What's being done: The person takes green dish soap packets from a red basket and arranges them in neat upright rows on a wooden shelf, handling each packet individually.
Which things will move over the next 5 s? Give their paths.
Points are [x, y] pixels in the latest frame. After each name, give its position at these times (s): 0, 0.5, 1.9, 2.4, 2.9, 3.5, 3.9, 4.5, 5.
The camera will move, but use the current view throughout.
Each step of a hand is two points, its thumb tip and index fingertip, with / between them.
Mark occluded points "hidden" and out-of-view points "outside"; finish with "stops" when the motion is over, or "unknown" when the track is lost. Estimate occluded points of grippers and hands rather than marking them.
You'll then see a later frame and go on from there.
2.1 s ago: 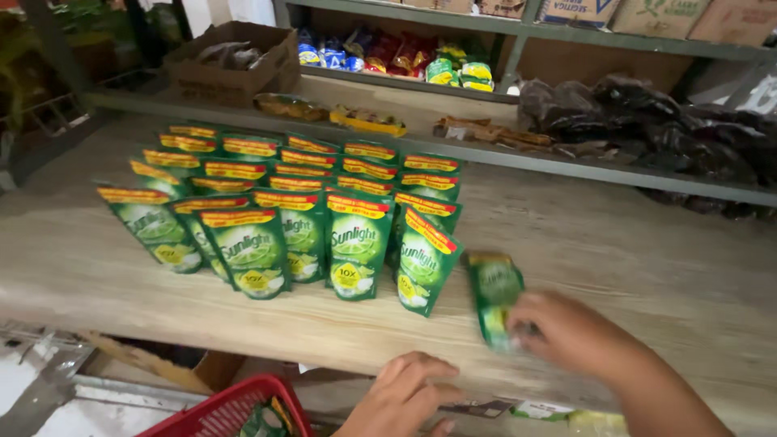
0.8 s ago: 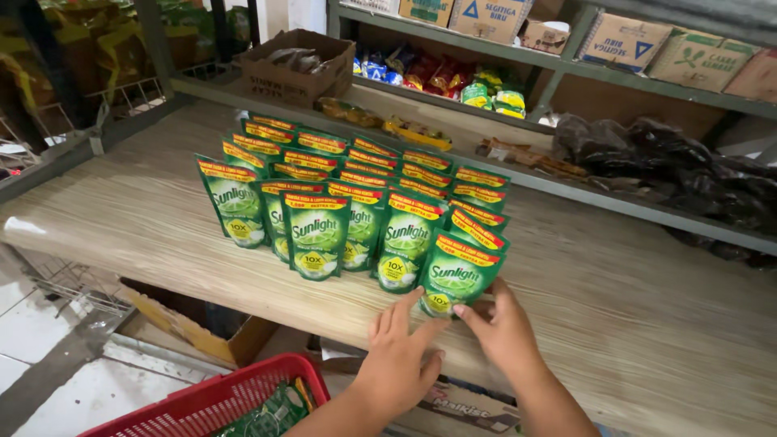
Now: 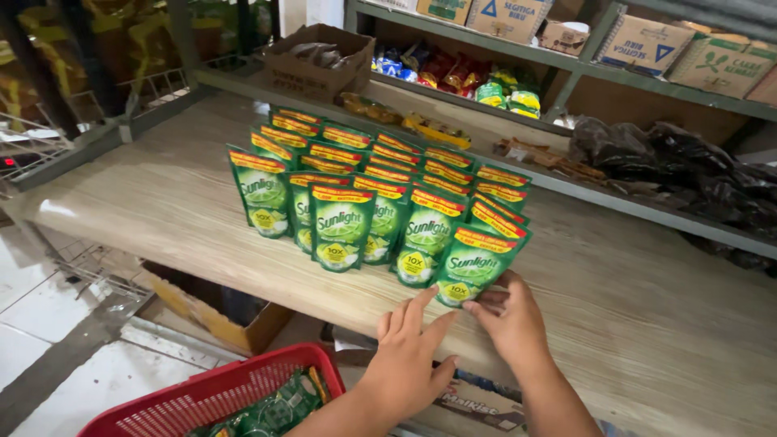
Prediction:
green Sunlight dish soap packet: hidden hidden [389, 254] [399, 239] [393, 233] [375, 242] [373, 231] stops
green Sunlight dish soap packet: [340, 227] [340, 227] [340, 227] [340, 227] [340, 227] [301, 227] [260, 206] stops
left hand: [453, 364]/[452, 313] outside/[252, 416] [363, 286]/[339, 257] [397, 322]/[386, 279] [349, 286]/[327, 252] [275, 241]/[268, 237] [238, 226]/[234, 226] [263, 248]/[232, 225] [357, 310]/[354, 280]
right hand: [469, 303]/[492, 272] [361, 412]/[365, 402] [400, 288]/[405, 288] [407, 278]/[414, 275] [395, 282]/[401, 271] [385, 278]/[392, 269] [381, 275]/[388, 259] stops

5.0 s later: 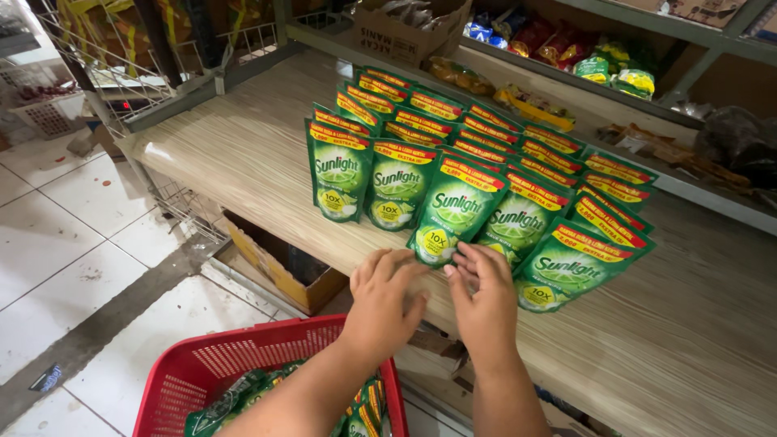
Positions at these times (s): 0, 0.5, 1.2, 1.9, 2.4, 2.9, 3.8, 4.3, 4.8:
green Sunlight dish soap packet: hidden hidden hidden [334, 411] [311, 354] [389, 315] [485, 251] [491, 245] [487, 251]
left hand: [422, 298]/[423, 266] [432, 297]/[430, 265] [386, 324]/[385, 291] [272, 388]/[248, 347] [302, 392]/[297, 369] [389, 329]/[400, 307] [465, 284]/[441, 246] [464, 283]/[458, 241] [463, 293]/[456, 246]
right hand: [450, 267]/[460, 244] [448, 268]/[461, 242] [447, 281]/[458, 270] [339, 411]/[347, 395] [346, 370]/[353, 360] [412, 334]/[416, 307] [492, 298]/[513, 276] [484, 295]/[508, 266] [480, 297]/[502, 274]

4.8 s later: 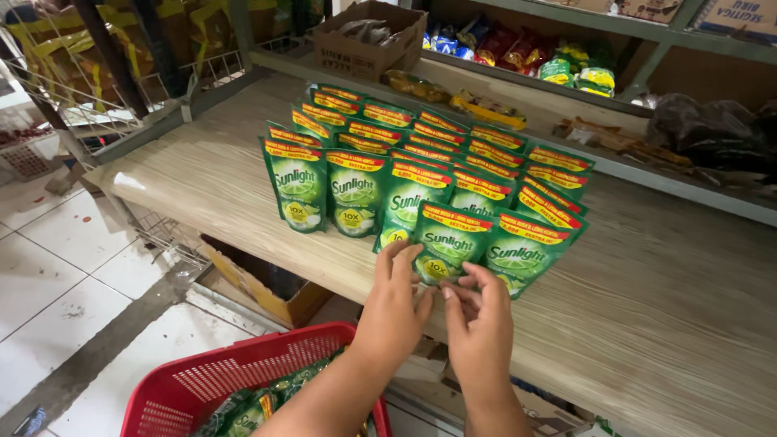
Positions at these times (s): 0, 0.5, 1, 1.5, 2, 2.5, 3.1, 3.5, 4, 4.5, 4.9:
green Sunlight dish soap packet: [447, 245] [464, 240] stops
green Sunlight dish soap packet: hidden hidden hidden [282, 403] [319, 353] [387, 199] [356, 196] stops
green Sunlight dish soap packet: hidden hidden hidden hidden hidden hidden hidden hidden [231, 408] [304, 367] [421, 225]
left hand: [430, 289]/[418, 244] [282, 393]/[255, 358] [265, 417]/[229, 372] [297, 422]/[284, 389] [303, 392]/[300, 380] [303, 399]/[301, 370] [256, 393]/[251, 370] [227, 376]/[213, 352] [272, 418]/[265, 383] [289, 394]/[291, 376] [288, 395]/[285, 364]
right hand: [447, 292]/[466, 267] [350, 356]/[351, 353] [375, 425]/[372, 424] [320, 385]/[323, 372] [343, 362]/[338, 356] [405, 219]/[400, 230] [316, 348]/[314, 340] [250, 386]/[244, 382] [269, 385]/[266, 369] [365, 345]/[359, 352] [456, 244]/[454, 243]

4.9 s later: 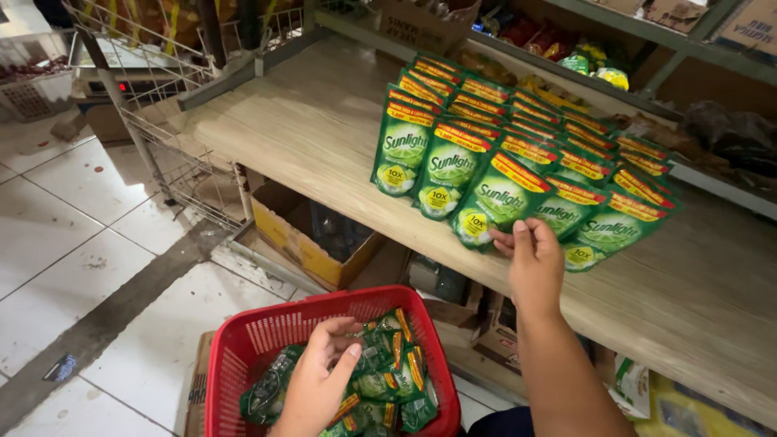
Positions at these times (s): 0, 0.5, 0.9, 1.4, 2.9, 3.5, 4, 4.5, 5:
green Sunlight dish soap packet: hidden hidden [371, 352] [347, 327] [595, 252] [588, 250] stops
green Sunlight dish soap packet: hidden hidden hidden hidden hidden [359, 339] [353, 339] [457, 389] [649, 271]
left hand: [357, 350]/[351, 322] [357, 348]/[347, 321] [347, 341]/[330, 313] [337, 335]/[341, 325] [369, 391]/[361, 339] [354, 363]/[342, 326] [350, 360]/[333, 326] [447, 404]/[446, 365] [486, 414]/[482, 377]
right hand: [518, 223]/[513, 222] [474, 271]/[489, 261] [379, 358]/[378, 319] [357, 377]/[350, 359] [583, 282]/[601, 270] [443, 362]/[438, 352] [388, 360]/[378, 354] outside/[515, 393] [657, 283]/[644, 276]

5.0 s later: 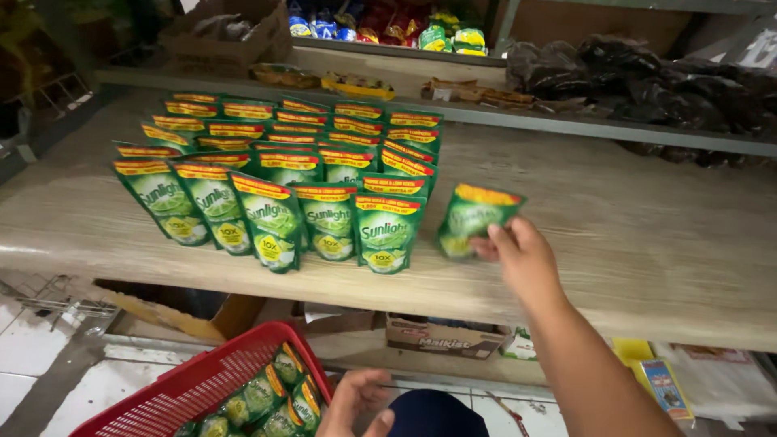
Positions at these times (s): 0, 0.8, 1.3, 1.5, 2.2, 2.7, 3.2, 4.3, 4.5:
green Sunlight dish soap packet: [476, 221] [466, 170] [456, 150] stops
green Sunlight dish soap packet: hidden hidden hidden hidden [214, 397] outside [497, 206] hidden hidden
left hand: [386, 412]/[375, 376] outside/[314, 409] outside/[220, 435] outside/[174, 424] [214, 424]/[173, 394] outside/[268, 421] outside/[280, 426] [221, 427]/[209, 407] [231, 426]/[217, 404]
right hand: [493, 228]/[483, 224] [472, 189]/[471, 185] [480, 194]/[492, 181] [288, 410]/[277, 385] [243, 398]/[216, 359] outside/[310, 426] [513, 225]/[509, 225] [307, 394]/[305, 388] [313, 387]/[320, 382]

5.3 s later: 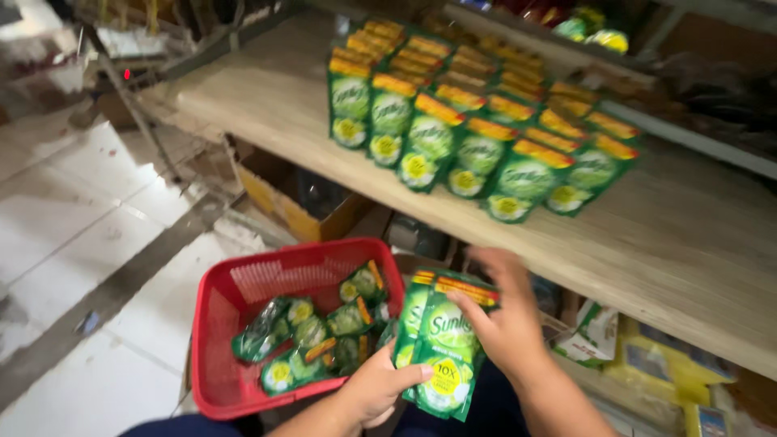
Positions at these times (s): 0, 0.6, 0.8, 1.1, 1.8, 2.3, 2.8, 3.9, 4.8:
pair of green Sunlight dish soap packets: [442, 345] [496, 303] [555, 266] [591, 219] [584, 205] [577, 203] stops
green Sunlight dish soap packet: hidden hidden hidden hidden hidden hidden hidden [338, 316] [350, 326]
left hand: [428, 370]/[436, 335] [470, 318]/[471, 289] [516, 288]/[501, 253] [550, 279]/[538, 223] [548, 287]/[548, 234] [551, 289]/[554, 236] [499, 331]/[502, 277] [272, 308]/[250, 281] [355, 340]/[347, 312]
right hand: [457, 301]/[472, 267] [495, 323]/[512, 287] [553, 284]/[561, 257] [581, 231]/[589, 223] [574, 224]/[585, 220] [561, 228]/[582, 218] [557, 235]/[598, 220] [380, 318]/[380, 297] [367, 327]/[361, 304]

